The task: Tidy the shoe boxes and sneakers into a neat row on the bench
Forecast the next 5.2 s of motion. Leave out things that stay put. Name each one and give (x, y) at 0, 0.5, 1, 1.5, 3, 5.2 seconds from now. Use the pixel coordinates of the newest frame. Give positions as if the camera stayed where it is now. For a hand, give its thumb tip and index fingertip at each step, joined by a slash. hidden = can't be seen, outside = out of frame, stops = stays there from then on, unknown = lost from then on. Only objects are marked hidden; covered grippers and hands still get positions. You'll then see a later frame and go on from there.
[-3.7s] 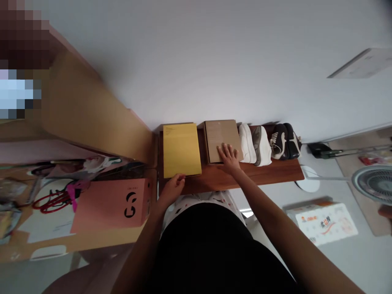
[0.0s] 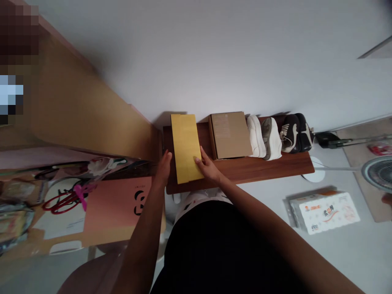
right hand: (195, 158)/(199, 146) (205, 158)/(203, 147) (199, 155)/(199, 148) (199, 154)/(198, 150) (241, 137)/(241, 135) (259, 147)/(254, 142)

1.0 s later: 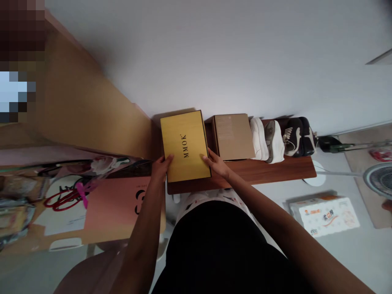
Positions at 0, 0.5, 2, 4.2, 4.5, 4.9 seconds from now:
left hand: (172, 155)/(171, 155) (177, 153)/(174, 152) (211, 139)/(212, 141) (222, 151)/(221, 153) (221, 151)/(215, 147) (218, 153)/(213, 148)
right hand: (202, 156)/(201, 149) (201, 155)/(200, 152) (243, 140)/(244, 137) (262, 150)/(257, 145) (253, 150)/(245, 146) (245, 150)/(239, 147)

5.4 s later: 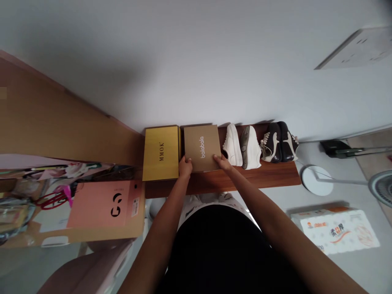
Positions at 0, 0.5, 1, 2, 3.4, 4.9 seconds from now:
black sneaker with cream laces: (271, 143) (271, 143) (271, 143) (271, 143) (267, 137) (264, 139)
black sneaker with cream laces: (287, 142) (287, 142) (287, 142) (287, 142) (284, 139) (280, 139)
left hand: (190, 159)/(188, 155) (221, 161)/(216, 152) (236, 165)/(230, 159) (238, 160)/(238, 157) (273, 160)/(269, 156) (273, 155)/(271, 155)
right hand: (213, 154)/(214, 152) (243, 159)/(244, 155) unknown

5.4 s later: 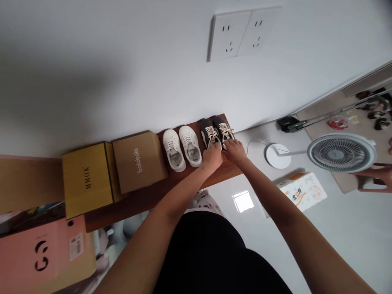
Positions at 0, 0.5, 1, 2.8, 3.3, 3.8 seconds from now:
yellow MMOK shoe box: (88, 179) (88, 179) (70, 186) (92, 175) stops
white sneaker: (190, 146) (190, 146) (190, 146) (196, 158) stops
black sneaker with cream laces: (225, 131) (225, 134) (225, 134) (225, 134) (228, 135) (225, 140)
left hand: (220, 155)/(217, 148) (137, 207)/(140, 209) (73, 217)/(72, 214) (177, 155)/(174, 151) unknown
right hand: (224, 152)/(224, 147) (176, 202)/(179, 200) (142, 188)/(158, 181) (208, 168)/(206, 165) (238, 143)/(236, 148) (238, 151)/(238, 150)

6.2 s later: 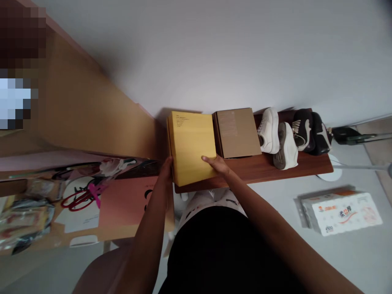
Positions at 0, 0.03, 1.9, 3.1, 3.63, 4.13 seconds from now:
left hand: (173, 157)/(177, 156) (173, 157)/(177, 156) (184, 154)/(188, 156) (184, 154)/(179, 149) (202, 145)/(195, 139) unknown
right hand: (202, 158)/(203, 153) (203, 158)/(203, 153) (216, 159)/(215, 148) unknown

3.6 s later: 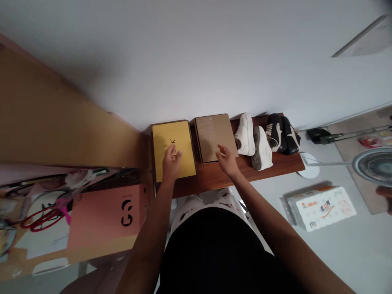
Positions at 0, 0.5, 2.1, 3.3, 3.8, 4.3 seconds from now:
right hand: (215, 152)/(216, 146) (226, 141)/(229, 136) (236, 152)/(235, 142) (233, 148)/(229, 148) unknown

